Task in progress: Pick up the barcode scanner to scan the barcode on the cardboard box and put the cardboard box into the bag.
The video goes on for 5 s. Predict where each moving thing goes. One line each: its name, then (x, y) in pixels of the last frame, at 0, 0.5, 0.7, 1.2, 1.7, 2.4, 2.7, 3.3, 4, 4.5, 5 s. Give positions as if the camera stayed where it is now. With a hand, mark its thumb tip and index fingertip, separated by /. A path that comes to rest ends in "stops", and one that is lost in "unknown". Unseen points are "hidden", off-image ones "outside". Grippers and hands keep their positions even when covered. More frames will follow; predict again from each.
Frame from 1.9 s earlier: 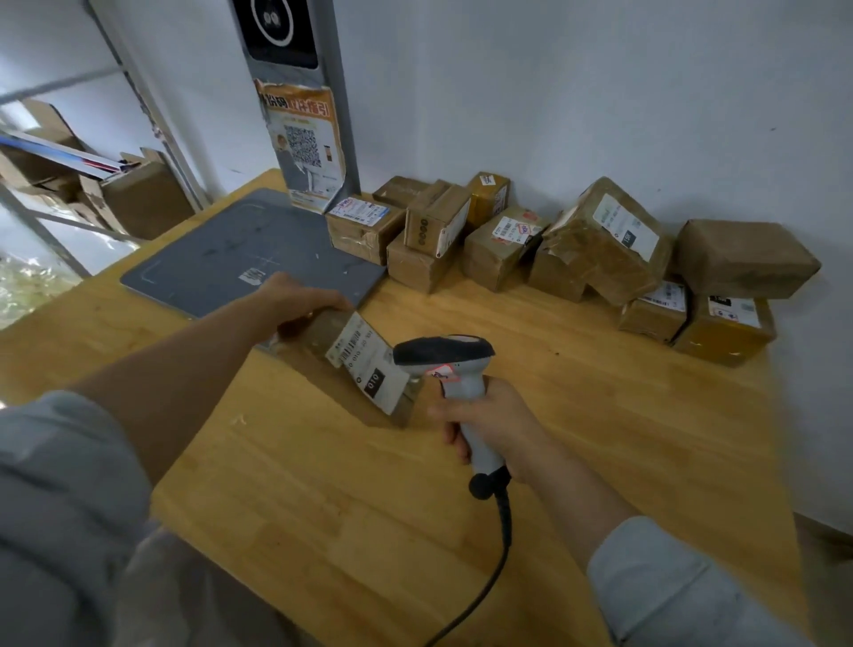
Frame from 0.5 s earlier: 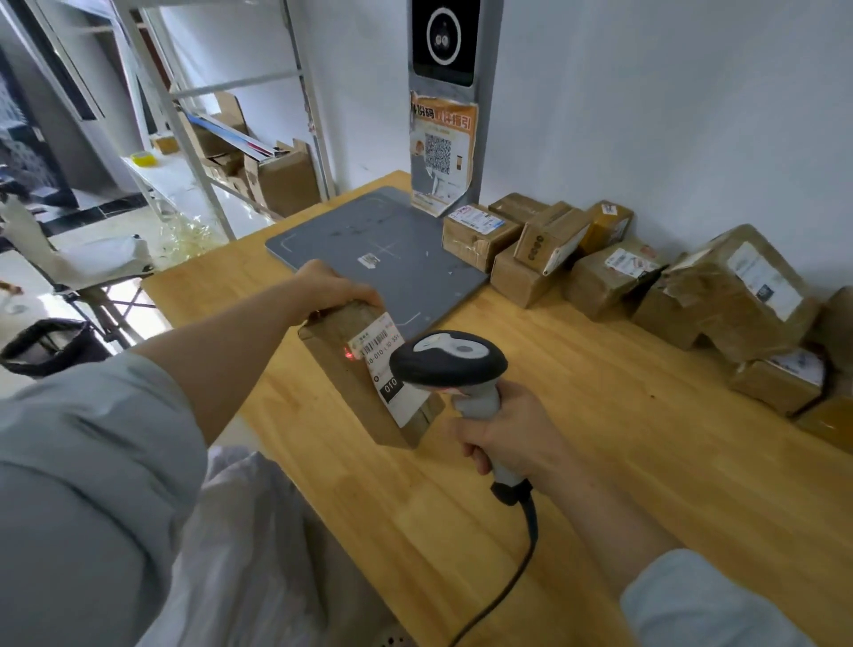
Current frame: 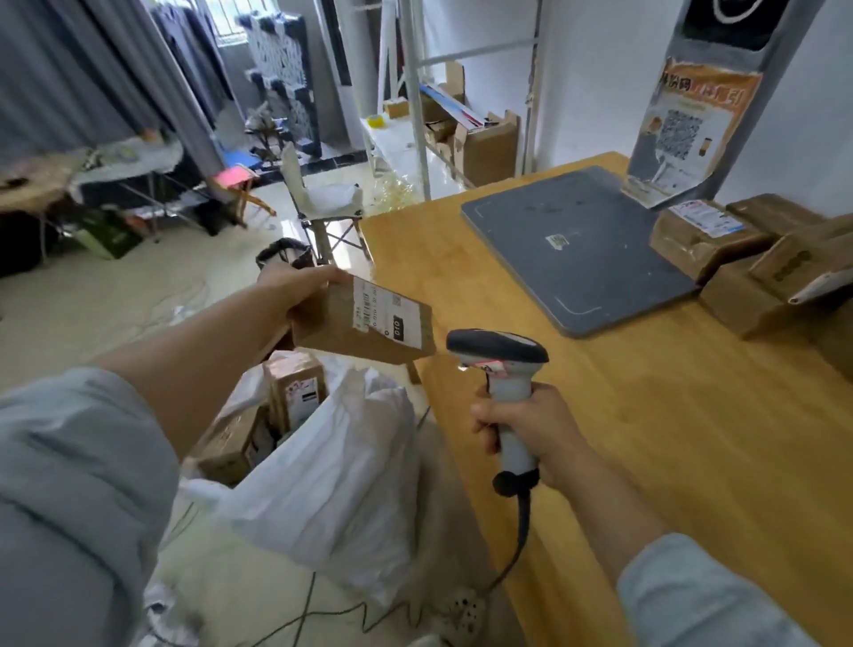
gray and black barcode scanner: (507, 380) (394, 366) (360, 347) (337, 348) (343, 318) (354, 290) (361, 292) (380, 316) (443, 306) (697, 343) outside
cardboard box with black-and-white label: (363, 320) (220, 398) (240, 384) (258, 393) (269, 396) (309, 358) (339, 360) (330, 386) hidden hidden hidden
white woven bag: (320, 474) (320, 474) (320, 474) (291, 472) (289, 447) (287, 414) (291, 406) (289, 414) (339, 431) stops
left hand: (352, 273)/(316, 281) (231, 358)/(204, 370) (233, 354)/(199, 365) (253, 369)/(232, 381) (265, 368)/(244, 385) (329, 371)/(316, 329) (347, 369)/(347, 336) (310, 363)/(328, 328) (349, 321)/(369, 285) (579, 308)/(586, 261) (803, 280)/(759, 238)
right hand: (470, 413)/(475, 402) (367, 388)/(374, 381) (335, 353)/(359, 356) (333, 360)/(340, 356) (340, 335)/(345, 329) (346, 312)/(351, 300) (353, 314)/(358, 301) (366, 336)/(380, 327) (421, 307)/(427, 314) (664, 318)/(664, 340) outside

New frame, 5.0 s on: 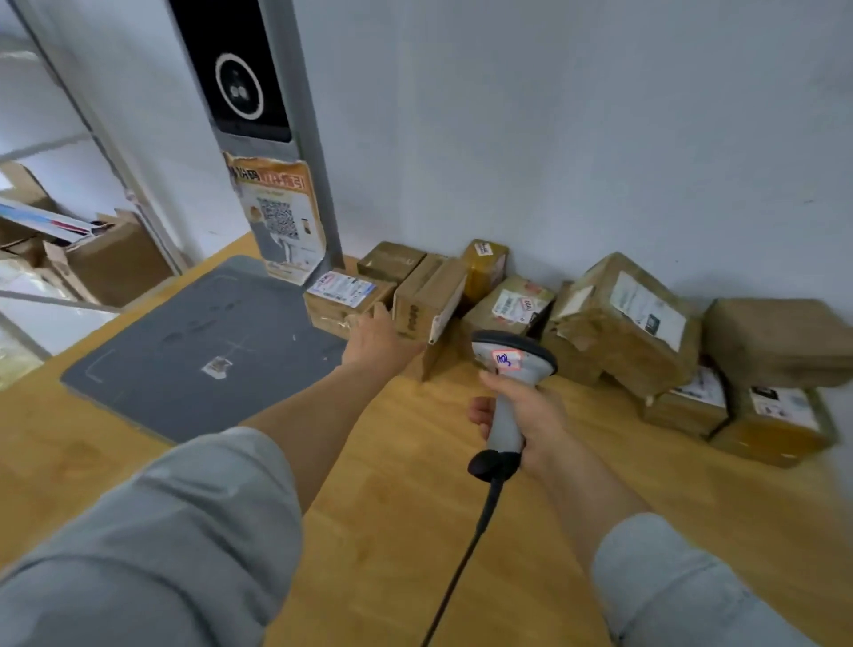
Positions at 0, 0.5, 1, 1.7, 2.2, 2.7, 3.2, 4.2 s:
gray and black barcode scanner: (509, 387) (516, 387) (463, 437) outside outside outside outside outside
small flat cardboard box with white label: (429, 297) (421, 293) (332, 347) (129, 514) (68, 522) (8, 550) outside hidden
left hand: (427, 341)/(382, 310) (430, 309)/(400, 304) (302, 380)/(292, 389) (39, 507)/outside outside outside outside outside
right hand: (474, 375)/(479, 388) (482, 380)/(485, 390) (416, 460)/(424, 461) outside outside outside outside outside

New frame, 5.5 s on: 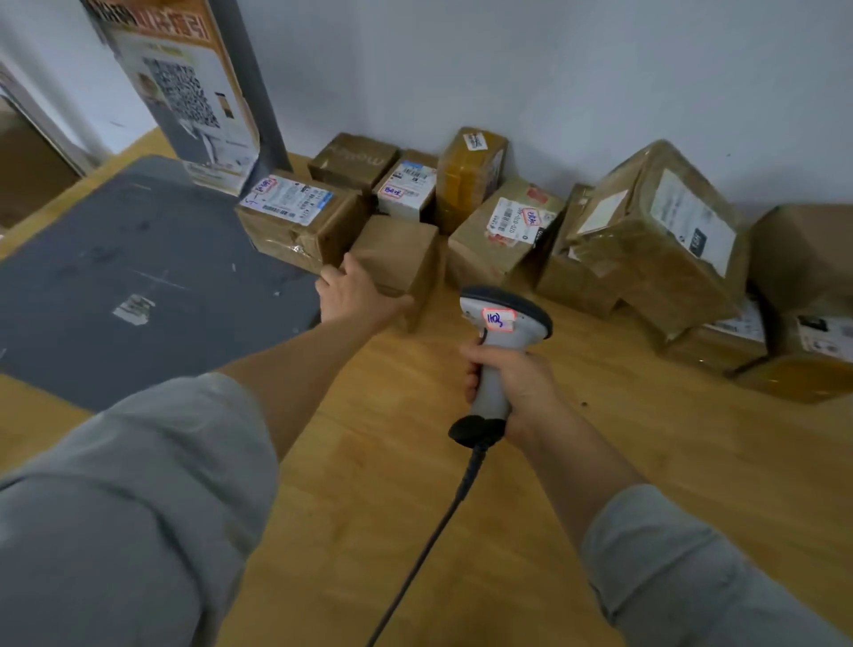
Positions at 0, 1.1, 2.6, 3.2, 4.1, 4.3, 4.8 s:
gray and black barcode scanner: (498, 347) (505, 577) outside outside outside outside outside
brown cardboard box with red-marked label: (396, 264) (342, 440) (15, 637) (6, 641) outside outside outside
left hand: (408, 295)/(345, 255) (313, 497)/(298, 494) outside outside outside unknown
right hand: (455, 355)/(466, 356) (440, 580)/(450, 591) outside outside outside outside outside

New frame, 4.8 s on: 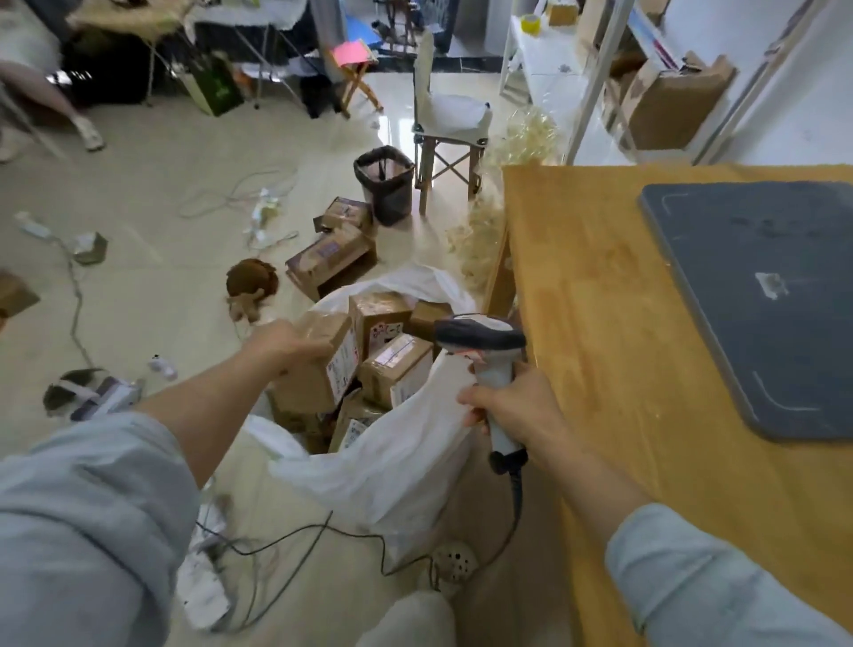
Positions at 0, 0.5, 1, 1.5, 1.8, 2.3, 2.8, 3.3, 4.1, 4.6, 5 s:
gray and black barcode scanner: (492, 368) (415, 387) (473, 358) (500, 342) (517, 380) (516, 408) (548, 423) outside outside outside outside
brown cardboard box with red-marked label: (316, 363) (358, 375) hidden hidden hidden hidden hidden hidden hidden hidden hidden
white woven bag: (373, 427) (374, 428) (382, 426) (406, 410) (417, 420) (405, 421) (399, 431) (420, 432) stops
left hand: (337, 345)/(302, 350) (347, 391)/(332, 357) (337, 396)/(322, 392) (344, 344)/(342, 335) (338, 429)/(336, 423) (295, 425)/(289, 421) (370, 379)/(351, 333) (725, 421)/(741, 355) outside outside outside
right hand: (458, 390)/(470, 374) (425, 408)/(417, 382) (464, 375)/(472, 367) (494, 368)/(502, 359) (508, 404)/(514, 401) (496, 434)/(508, 428) (513, 428)/(532, 418) outside outside outside outside

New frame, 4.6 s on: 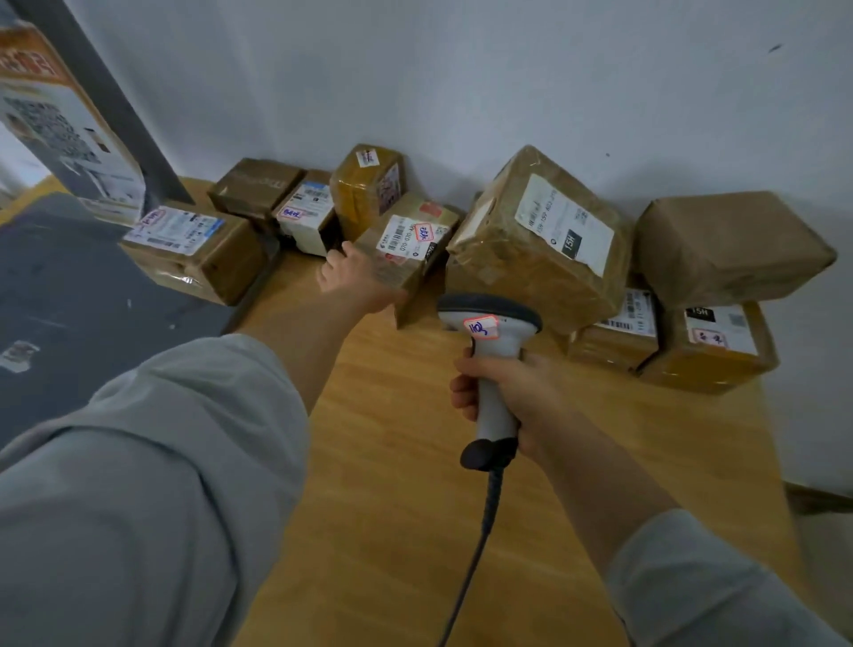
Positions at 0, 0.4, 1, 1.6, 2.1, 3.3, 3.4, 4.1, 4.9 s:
gray and black barcode scanner: (492, 360) (478, 454) outside outside outside outside outside outside (688, 417)
long taped cardboard box with red stickers: (404, 249) (364, 383) (265, 469) (195, 448) (146, 458) outside outside hidden hidden
left hand: (405, 297)/(339, 240) (355, 481)/(271, 386) outside/(114, 484) outside outside unknown
right hand: (452, 368)/(458, 368) (427, 471)/(438, 461) outside outside outside outside outside outside (632, 399)/(628, 413)

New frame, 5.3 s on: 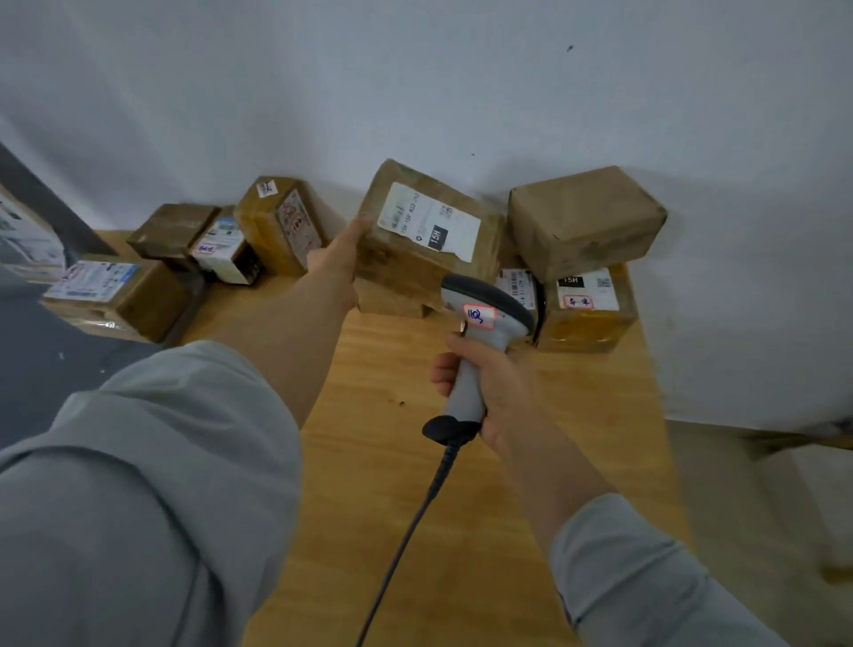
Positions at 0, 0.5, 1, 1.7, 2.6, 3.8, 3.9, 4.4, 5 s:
gray and black barcode scanner: (477, 341) (392, 420) outside outside outside outside outside outside outside
large taped cardboard box with 15H label: (426, 237) (325, 312) (134, 483) (9, 556) outside outside outside outside hidden
left hand: (378, 211)/(334, 245) (250, 291)/(224, 294) outside outside outside outside outside outside outside
right hand: (441, 342)/(444, 349) (335, 430)/(345, 425) outside outside outside outside outside outside outside

